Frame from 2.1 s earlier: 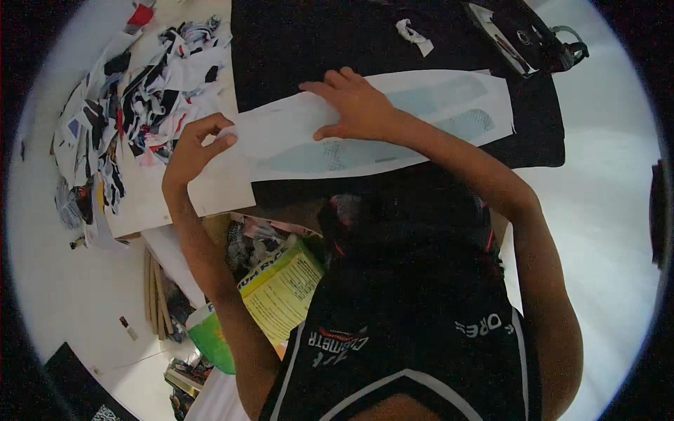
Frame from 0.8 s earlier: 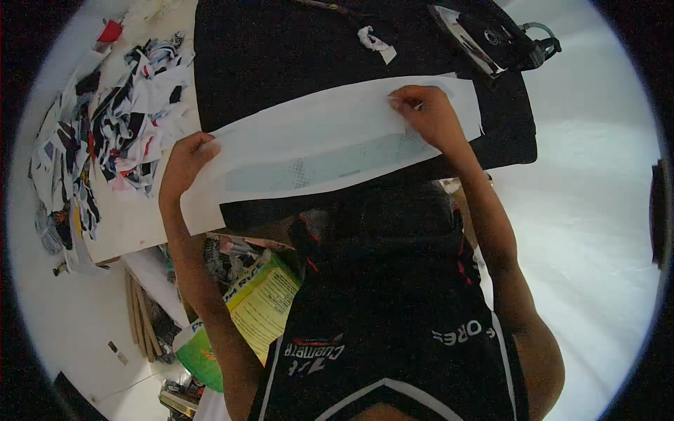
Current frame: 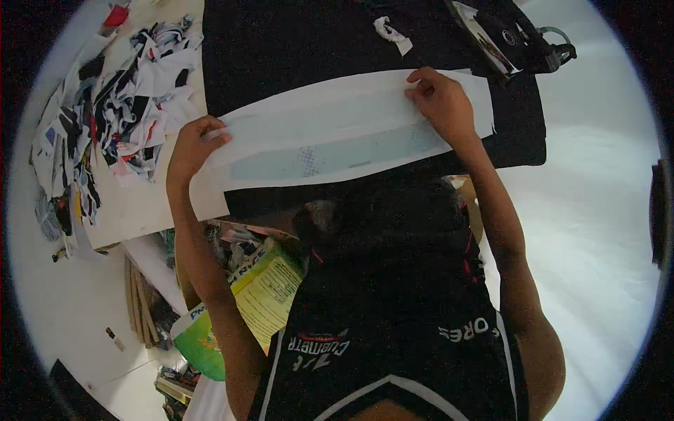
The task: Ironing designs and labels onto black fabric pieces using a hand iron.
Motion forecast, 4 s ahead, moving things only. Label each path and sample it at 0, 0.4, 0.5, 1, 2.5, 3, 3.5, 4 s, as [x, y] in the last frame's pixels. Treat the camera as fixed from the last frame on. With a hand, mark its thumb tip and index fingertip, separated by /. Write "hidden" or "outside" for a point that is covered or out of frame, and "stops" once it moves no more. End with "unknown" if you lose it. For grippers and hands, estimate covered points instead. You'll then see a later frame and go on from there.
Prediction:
long translucent white interfacing strip: [321, 112] [311, 113] [307, 114] [313, 111] [349, 103] [339, 108] stops
short translucent white interfacing piece: hidden hidden hidden hidden hidden [277, 192] [269, 194] [258, 201]
left hand: [228, 136]/[220, 131] [245, 121]/[236, 105] [264, 121]/[257, 104] [274, 118]/[268, 109] [271, 143]/[272, 132] [254, 167]/[247, 137] [248, 192]/[244, 188] [246, 188]/[244, 183]
right hand: [411, 93]/[415, 81] [370, 98]/[368, 79] [342, 113]/[337, 92] [298, 133]/[289, 108] [300, 134]/[288, 109] [276, 173]/[277, 151] [291, 175]/[304, 177] [260, 185]/[257, 173]

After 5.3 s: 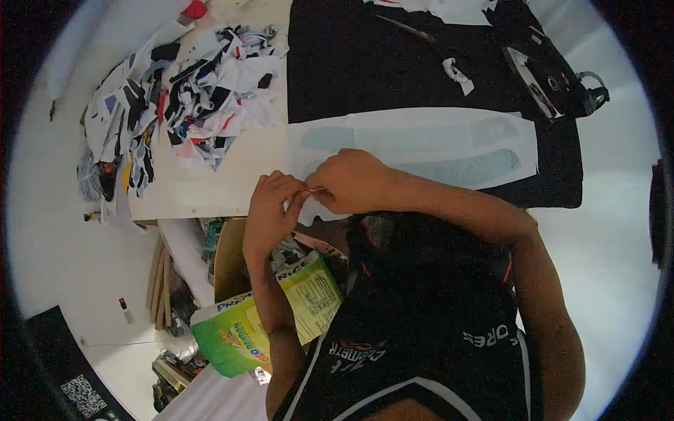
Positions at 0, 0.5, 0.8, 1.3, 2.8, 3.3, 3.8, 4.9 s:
black and chrome clothes iron: [547, 80] [547, 80] [547, 80] [547, 80] [546, 75] [536, 76] [495, 135] [510, 101]
short translucent white interfacing piece: [319, 208] [340, 240] [364, 175] [362, 213] [324, 137] stops
left hand: [303, 196]/[304, 191] [238, 142]/[239, 138] [295, 128]/[292, 117] [331, 204]/[328, 207] [299, 168]/[287, 156] [310, 179]/[293, 166] [315, 178]/[294, 162] [315, 174]/[288, 160]
right hand: [323, 197]/[324, 193] [332, 223]/[340, 220] [334, 143]/[345, 148] [380, 210]/[379, 199] [523, 35]/[534, 24] [524, 44]/[534, 47] [490, 127]/[495, 97] [503, 68]/[520, 78]

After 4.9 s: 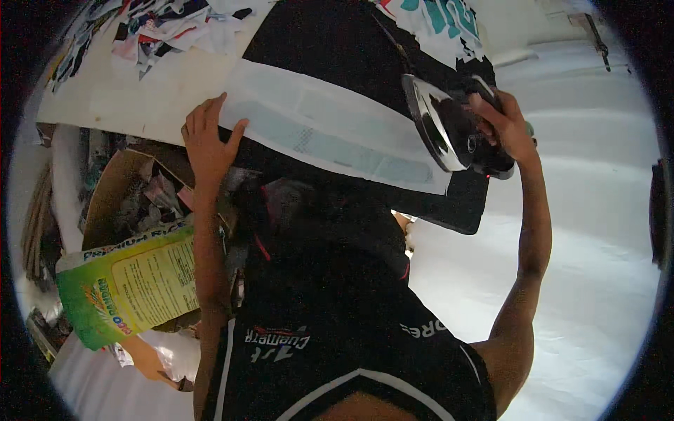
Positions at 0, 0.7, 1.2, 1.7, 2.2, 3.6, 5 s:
black and chrome clothes iron: [455, 124] [333, 92] [329, 100] [334, 101] [309, 83] [279, 83] [299, 74]
left hand: [243, 119]/[224, 94] [248, 132]/[230, 98] [249, 129]/[232, 96] [248, 129]/[238, 113] [223, 116]/[219, 104] [215, 120]/[214, 106] [223, 121]/[227, 110]
right hand: [467, 97]/[473, 111] [316, 66]/[335, 50] [305, 84]/[325, 69] [316, 86]/[336, 71] [292, 51]/[321, 55] [253, 65]/[276, 60] [273, 49]/[310, 58]

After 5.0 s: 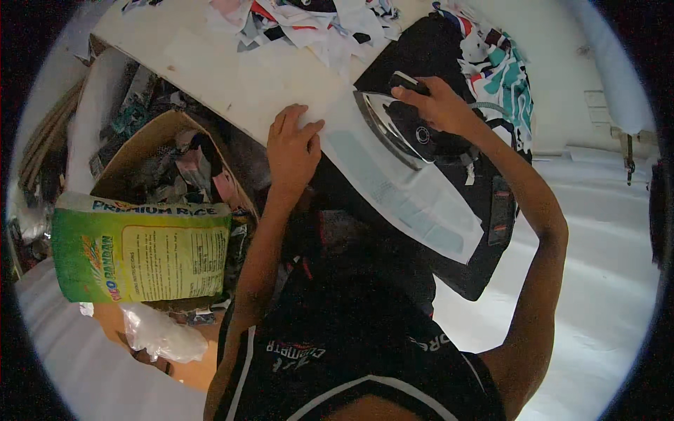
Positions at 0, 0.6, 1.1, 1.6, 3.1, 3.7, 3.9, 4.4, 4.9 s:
black and chrome clothes iron: [402, 125] [391, 129] [386, 132] [396, 130] [380, 135] [384, 142] [388, 141] [390, 143] [375, 130]
left hand: [311, 134]/[319, 125] [312, 132]/[319, 122] [313, 133]/[317, 122] [311, 138]/[317, 127] [338, 78]/[347, 65] [429, 99]/[419, 84] [437, 102]/[426, 88] [430, 92]/[418, 83] [425, 81]/[426, 68]
right hand: [392, 93]/[409, 111] [380, 100]/[393, 102] [372, 102]/[385, 105] [381, 101]/[400, 106] [361, 103]/[380, 99] [353, 106]/[355, 87] [350, 98]/[355, 82] [360, 99]/[365, 87] [343, 96]/[357, 100]

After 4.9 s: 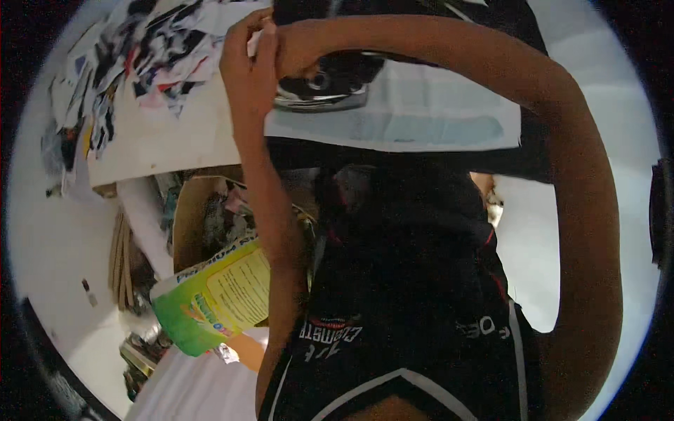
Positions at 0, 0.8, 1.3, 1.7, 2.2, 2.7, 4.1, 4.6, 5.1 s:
black and chrome clothes iron: [316, 83] [342, 47] [341, 75] [368, 85] [454, 87] [500, 100] [350, 84] [348, 83] [433, 92]
left hand: [267, 27]/[267, 13] [273, 123]/[263, 101] [270, 127]/[254, 106] [270, 127]/[251, 107] [267, 129]/[250, 108] [261, 131]/[247, 110] [256, 130]/[252, 106] stops
right hand: [262, 86]/[280, 75] [290, 32]/[316, 18] [290, 73]/[314, 43] [322, 76]/[346, 54] [428, 66]/[444, 51] [494, 76]/[503, 73] [301, 76]/[332, 56] [301, 76]/[334, 56] [408, 65]/[426, 59]

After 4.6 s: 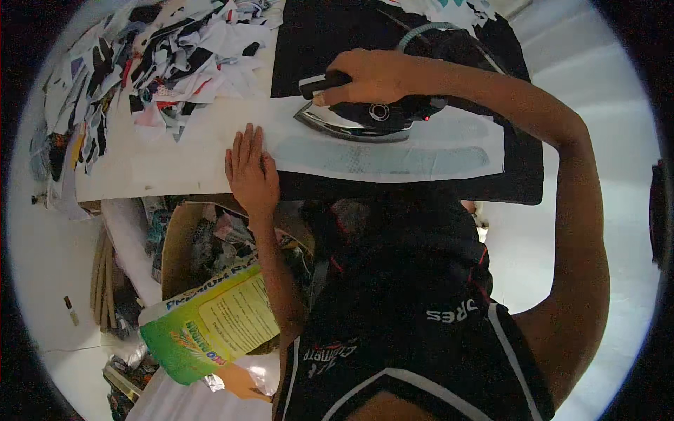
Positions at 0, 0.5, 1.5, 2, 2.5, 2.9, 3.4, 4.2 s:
black and chrome clothes iron: [359, 115] [437, 127] [541, 143] [524, 95] [514, 94] [522, 90] stops
white fabric panel with two teal stripes: [377, 145] [377, 145] [377, 145] [391, 139] [434, 145] [427, 151] outside outside
left hand: [263, 153]/[259, 129] [260, 153]/[258, 129] [254, 152]/[239, 135] [268, 127]/[259, 130] [467, 139]/[453, 109] [395, 135]/[379, 131] outside [220, 79]/[189, 90]
right hand: [317, 105]/[345, 86] [417, 102]/[429, 95] [542, 100]/[556, 129] [513, 68]/[504, 48] [512, 70]/[498, 48] [507, 56]/[512, 67] [506, 55]/[508, 68] [535, 50]/[546, 45]

